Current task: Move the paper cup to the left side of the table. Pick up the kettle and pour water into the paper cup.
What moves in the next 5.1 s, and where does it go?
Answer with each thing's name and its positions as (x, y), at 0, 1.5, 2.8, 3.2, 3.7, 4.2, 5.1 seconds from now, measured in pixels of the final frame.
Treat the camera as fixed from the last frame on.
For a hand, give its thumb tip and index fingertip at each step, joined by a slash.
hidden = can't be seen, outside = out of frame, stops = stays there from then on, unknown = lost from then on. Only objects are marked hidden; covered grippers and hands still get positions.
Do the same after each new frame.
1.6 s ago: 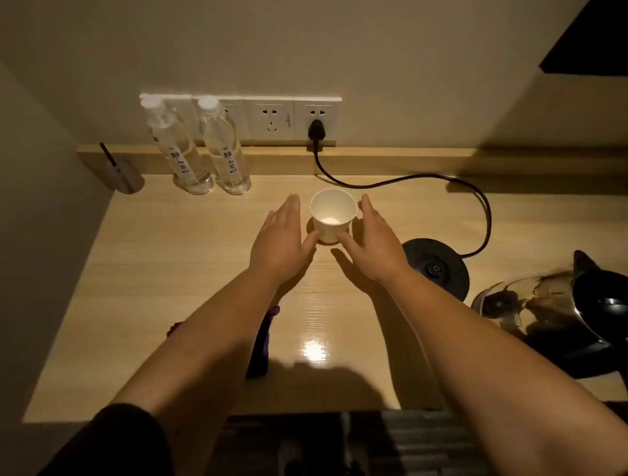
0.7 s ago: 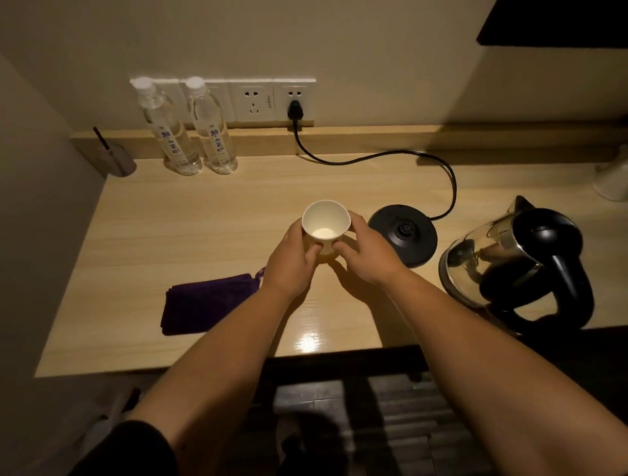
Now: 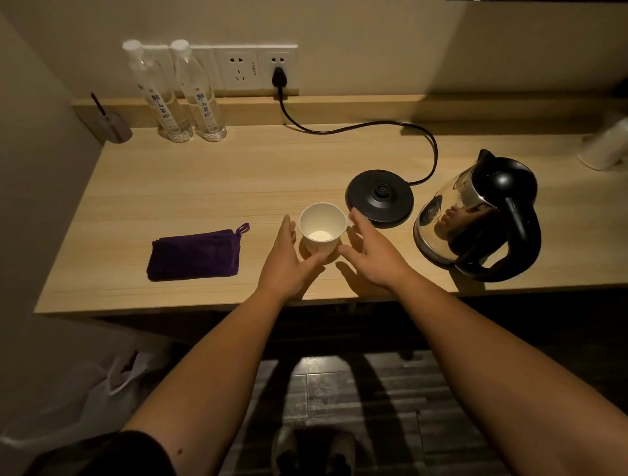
steel electric kettle with black handle: (478, 218) (461, 213) (417, 224) (416, 215) (416, 212) (417, 209) (415, 206)
left hand: (329, 253)/(286, 213) (334, 251)/(309, 217) stops
right hand: (336, 245)/(352, 206) (491, 224)/(525, 205) (389, 201)/(386, 161) (380, 189)/(374, 150) (374, 185)/(367, 146) (367, 179)/(362, 143) (362, 177)/(359, 144)

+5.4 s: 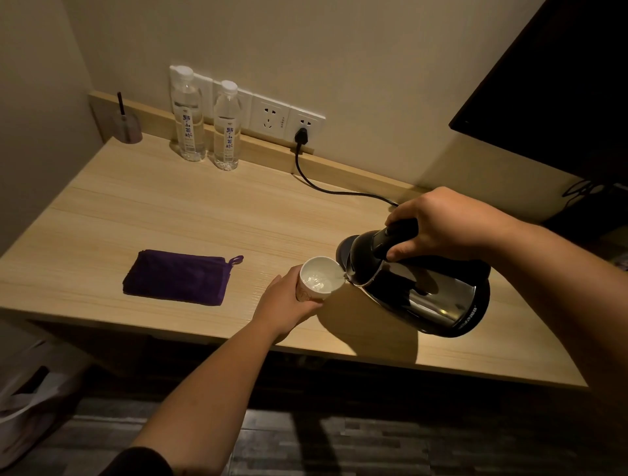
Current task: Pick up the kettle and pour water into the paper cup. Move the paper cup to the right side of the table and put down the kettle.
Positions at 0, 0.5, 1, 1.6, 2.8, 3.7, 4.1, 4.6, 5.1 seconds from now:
white paper cup: (320, 279) (319, 278) (319, 278) (319, 279) (316, 278) (308, 211) (306, 189) stops
steel electric kettle with black handle: (416, 282) (415, 284) (403, 287) (430, 304) (449, 302) stops
left hand: (324, 302)/(308, 264) (323, 303)/(308, 264) (321, 302)/(309, 265) (329, 303)/(311, 267) (322, 303)/(308, 266) (300, 223)/(300, 198) (301, 199)/(299, 177) (301, 199)/(296, 178) (318, 276)/(307, 250)
right hand: (383, 248)/(380, 218) (380, 250)/(378, 222) (395, 254)/(392, 224) (472, 310)/(493, 289) (402, 317)/(399, 304) (313, 226)/(317, 203) (310, 204)/(315, 181) (311, 211)/(320, 187) (346, 233)/(351, 208)

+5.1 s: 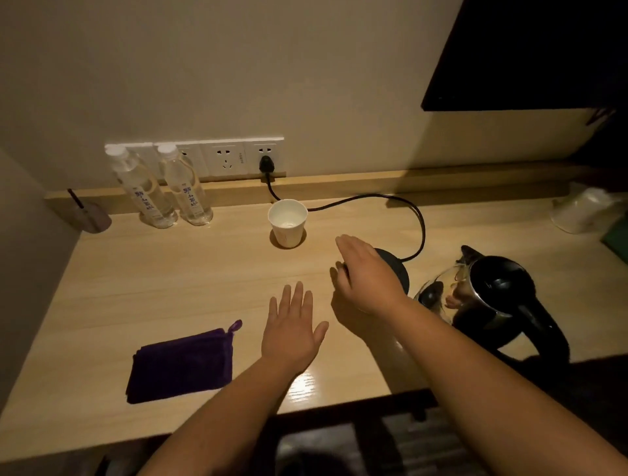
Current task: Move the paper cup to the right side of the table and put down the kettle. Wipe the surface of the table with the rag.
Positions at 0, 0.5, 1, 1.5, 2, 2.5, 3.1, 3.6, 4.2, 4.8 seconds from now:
steel electric kettle with black handle: (489, 306) (489, 306) (468, 303) (460, 291) (397, 256) (384, 253) stops
left hand: (324, 318)/(307, 288) (325, 321)/(306, 291) (326, 322)/(305, 290) (324, 321)/(305, 290) (324, 321)/(305, 290) (323, 322)/(305, 290) (323, 321)/(304, 291) (325, 327)/(300, 292) (206, 390)/(169, 356) (50, 413)/(1, 395)
right hand: (339, 267)/(337, 235) (453, 296)/(445, 256) (513, 325)/(543, 294) (507, 315)/(535, 300) (437, 269)/(460, 252) (418, 262)/(439, 243) (417, 263)/(438, 242) (397, 278)/(414, 235) (258, 375)/(262, 322) (134, 404)/(142, 356)

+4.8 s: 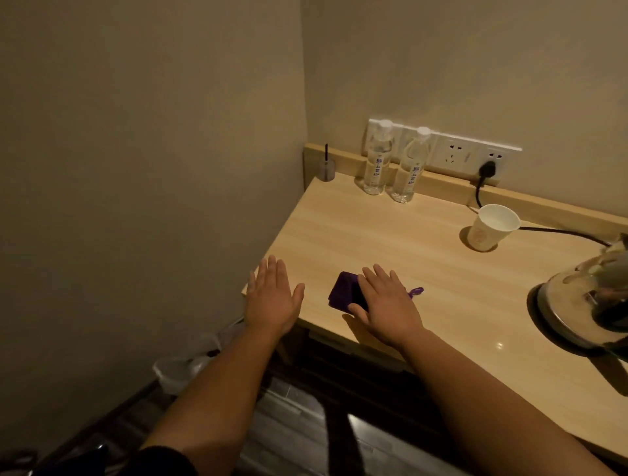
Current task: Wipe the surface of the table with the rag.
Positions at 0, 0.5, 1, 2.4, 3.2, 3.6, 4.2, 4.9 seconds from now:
purple rag: (361, 294) (372, 321) (349, 222) (385, 236) (382, 283) (416, 356) (411, 219) (466, 372)
left hand: (299, 280)/(275, 256) (264, 261)/(249, 268) (258, 260)/(258, 277) (278, 261)/(253, 260) (287, 265)/(259, 258) (290, 266)/(260, 257) (326, 277)/(302, 264) (327, 278)/(301, 265)
right hand: (349, 303)/(356, 276) (353, 354)/(347, 312) (343, 206)/(337, 205) (389, 207)/(375, 216) (369, 297)/(362, 278) (403, 361)/(392, 346) (406, 223)/(399, 210) (455, 401)/(443, 363)

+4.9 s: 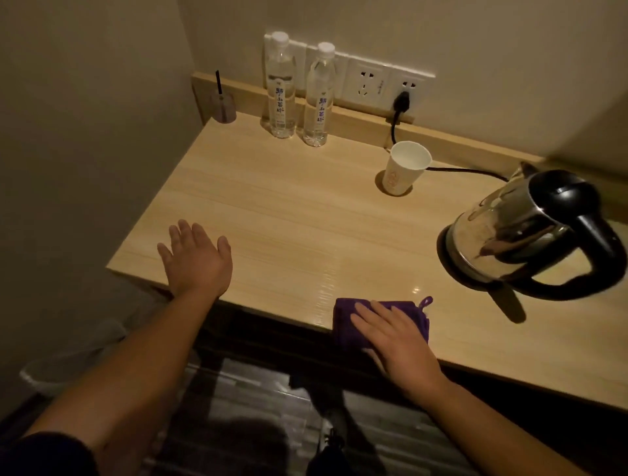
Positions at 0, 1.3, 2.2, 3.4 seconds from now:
purple rag: (379, 322) (418, 284) (416, 369) (274, 238)
left hand: (220, 238)/(189, 226) (222, 239)/(189, 226) (376, 312)/(362, 262) (218, 272)/(237, 255)
right hand: (364, 355)/(352, 318) (401, 302)/(394, 278) (405, 343)/(384, 351) (284, 267)/(290, 261)

